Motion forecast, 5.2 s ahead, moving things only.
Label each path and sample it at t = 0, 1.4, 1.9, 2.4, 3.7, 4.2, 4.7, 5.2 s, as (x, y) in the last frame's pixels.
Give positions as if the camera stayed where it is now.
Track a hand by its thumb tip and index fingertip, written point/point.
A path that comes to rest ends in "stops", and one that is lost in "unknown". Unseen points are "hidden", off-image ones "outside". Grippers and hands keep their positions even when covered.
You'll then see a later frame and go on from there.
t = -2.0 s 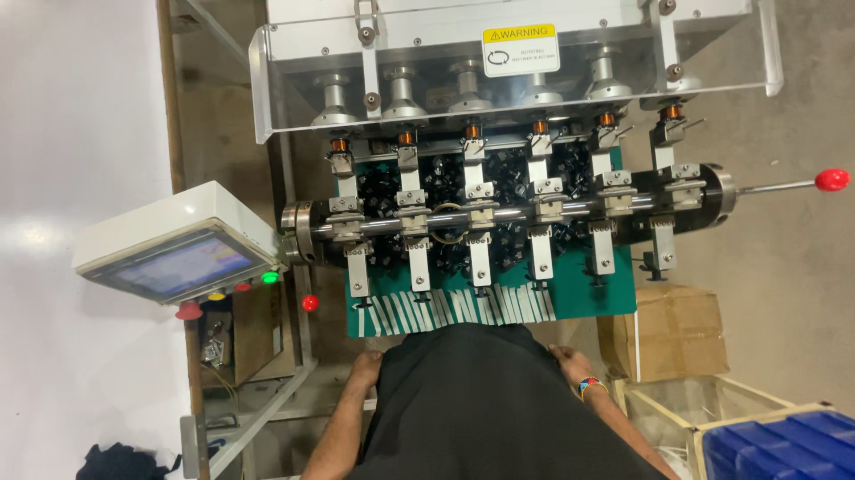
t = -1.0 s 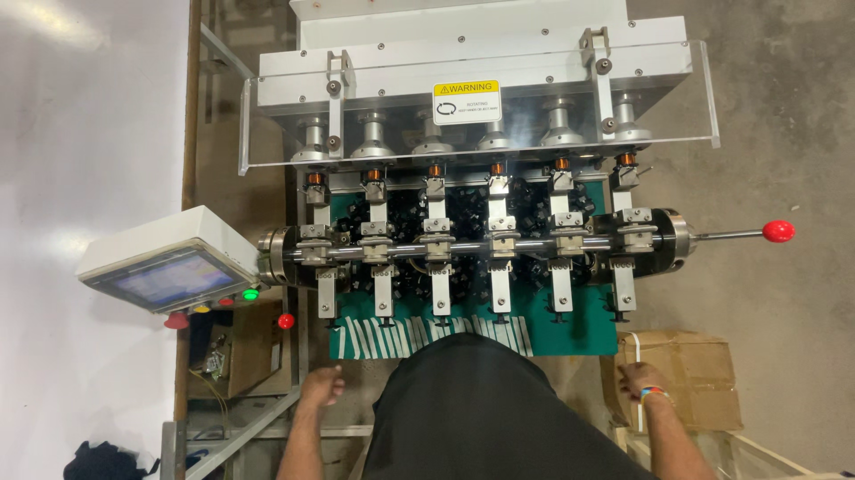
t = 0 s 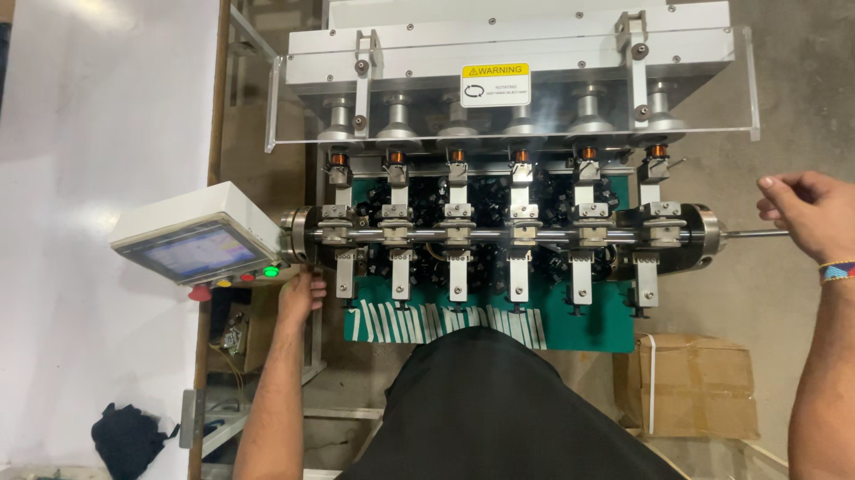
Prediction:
left hand: (308, 249)/(327, 265) (302, 256)/(322, 265) (302, 251)/(320, 260) (250, 256)/(293, 246) (413, 363)/(400, 383) (383, 364)/(381, 364) (379, 367)/(379, 383) (377, 384)/(375, 392)

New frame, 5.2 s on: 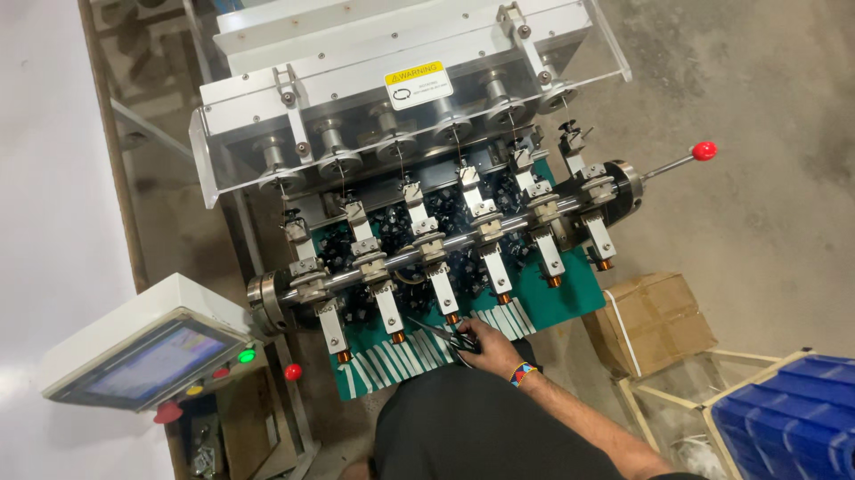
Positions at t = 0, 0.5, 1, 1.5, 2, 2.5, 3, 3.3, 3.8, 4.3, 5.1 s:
black-handled scissors: (456, 340) (451, 350) (445, 348) (447, 347) (473, 334) (503, 323) (681, 288) (742, 137) (632, 149) (724, 126) (585, 166)
left hand: (387, 432)/(388, 442) (384, 403)/(386, 414) (405, 381)/(405, 389) unknown
right hand: (459, 351)/(461, 326) (455, 365)/(451, 338) (444, 365)/(445, 341) (449, 360)/(452, 337) (475, 346)/(475, 326) (514, 335)/(512, 319) (696, 291)/(682, 277) (760, 164)/(731, 127) (653, 157)/(629, 132) (748, 134)/(725, 113) (614, 174)/(593, 144)

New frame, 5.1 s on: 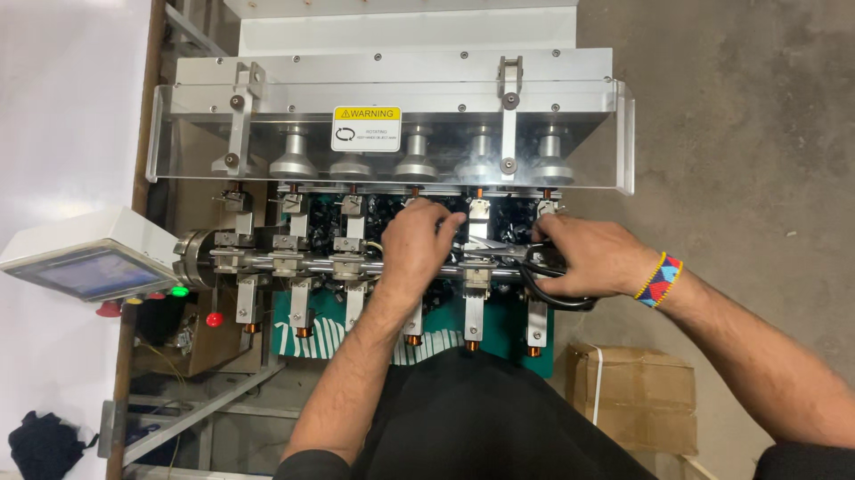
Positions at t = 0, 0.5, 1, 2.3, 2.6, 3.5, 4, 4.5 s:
black-handled scissors: (521, 259) (532, 273) (559, 334) (474, 325) (414, 254) (423, 312) (327, 250) (300, 254)
left hand: (463, 217)/(451, 220) (474, 215)/(468, 211) (506, 235)/(502, 228) (436, 230)/(431, 224) (341, 210)/(333, 213) (373, 223)/(370, 219) (269, 211)/(265, 214) (289, 216)/(280, 221)
right hand: (543, 281)/(545, 237) (553, 298)/(547, 258) (581, 356)/(562, 312) (497, 345)/(478, 300) (427, 283)/(430, 237) (442, 334)/(432, 292) (334, 277)/(346, 233) (316, 273)/(319, 238)

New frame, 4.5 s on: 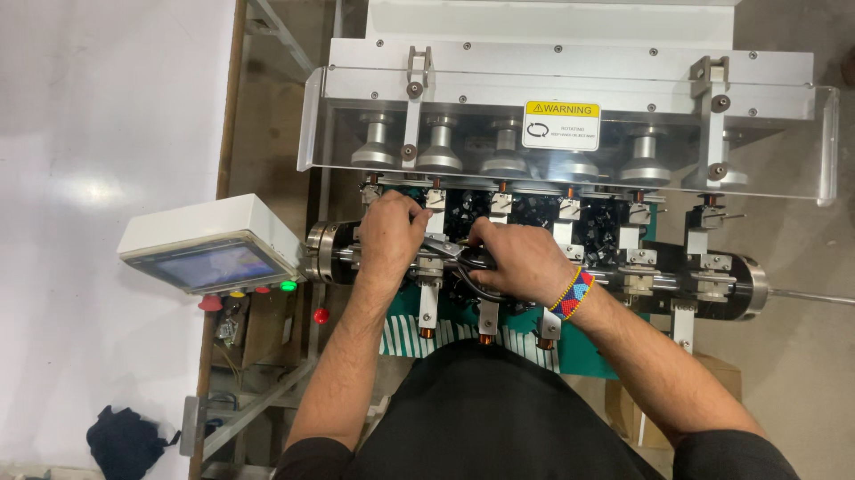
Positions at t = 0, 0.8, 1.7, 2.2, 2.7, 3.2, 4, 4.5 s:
black-handled scissors: (457, 255) (496, 323) (503, 349) (446, 258) (396, 245) (502, 366) hidden hidden
left hand: (431, 213)/(419, 217) (436, 211)/(420, 192) (462, 209)/(460, 210) (343, 190)/(340, 191) (353, 199)/(349, 197) (385, 216)/(384, 215) (535, 257)/(524, 244) (598, 219)/(584, 225)
right hand: (474, 274)/(480, 239) (512, 344)/(510, 305) (518, 369)/(513, 332) (451, 308)/(473, 243) (407, 267)/(414, 229) (515, 388)/(514, 364) (608, 282)/(613, 268) (610, 396)/(610, 383)

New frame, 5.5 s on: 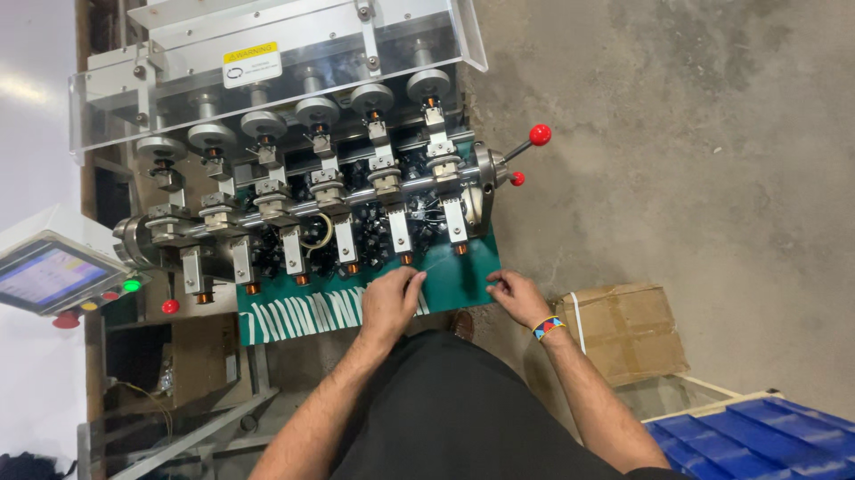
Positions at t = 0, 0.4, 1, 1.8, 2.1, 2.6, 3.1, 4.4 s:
copper coil on black bobbin: (462, 249) (456, 259) (354, 316) (330, 344) (332, 303) (344, 308) (359, 318) (320, 304)
white tape strip: hidden hidden hidden hidden hidden (413, 294) (403, 291) (343, 317)
left hand: (423, 272)/(417, 279) (464, 272)/(463, 279) (354, 334)/(359, 308) (331, 342)/(345, 329) (333, 312)/(340, 293) (348, 316)/(348, 299) (361, 330)/(358, 312) (328, 315)/(322, 293)
right hand: (485, 287)/(486, 277) (463, 243)/(451, 253) (384, 298)/(393, 328) (338, 317)/(345, 319) (321, 329)/(329, 333) (418, 289)/(423, 273) (399, 300)/(399, 295) (366, 324)/(368, 329)

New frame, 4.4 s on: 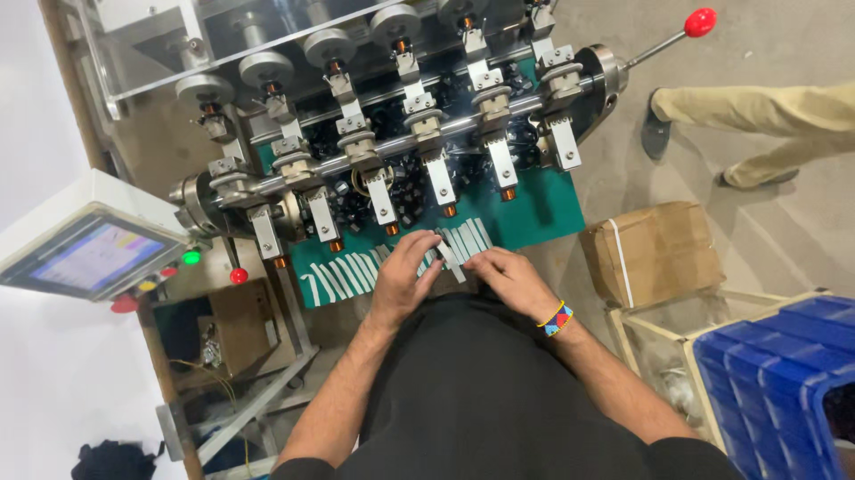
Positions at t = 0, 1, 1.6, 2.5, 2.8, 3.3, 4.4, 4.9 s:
copper coil on black bobbin: (440, 249) (456, 261) (439, 274) (541, 218) (534, 197) stops
copper coil on black bobbin: (509, 195) (509, 195) (509, 195) (509, 195) (509, 195) (510, 192) (426, 271) (458, 244)
white tape strip: (452, 261) (460, 260) (441, 270) (539, 218) (533, 196) stops
left hand: (437, 262)/(432, 237) (460, 277)/(451, 238) (442, 290)/(422, 237) (496, 226)/(509, 195) (490, 187)/(502, 171) (506, 210)/(508, 220) (425, 279)/(431, 256) (457, 255)/(450, 232)
right hand: (473, 267)/(471, 273) (485, 246)/(477, 234) (444, 273)/(441, 261) (532, 223)/(535, 206) (528, 226)/(527, 199) (511, 194)/(495, 195) (446, 259)/(446, 265) (462, 276)/(464, 282)

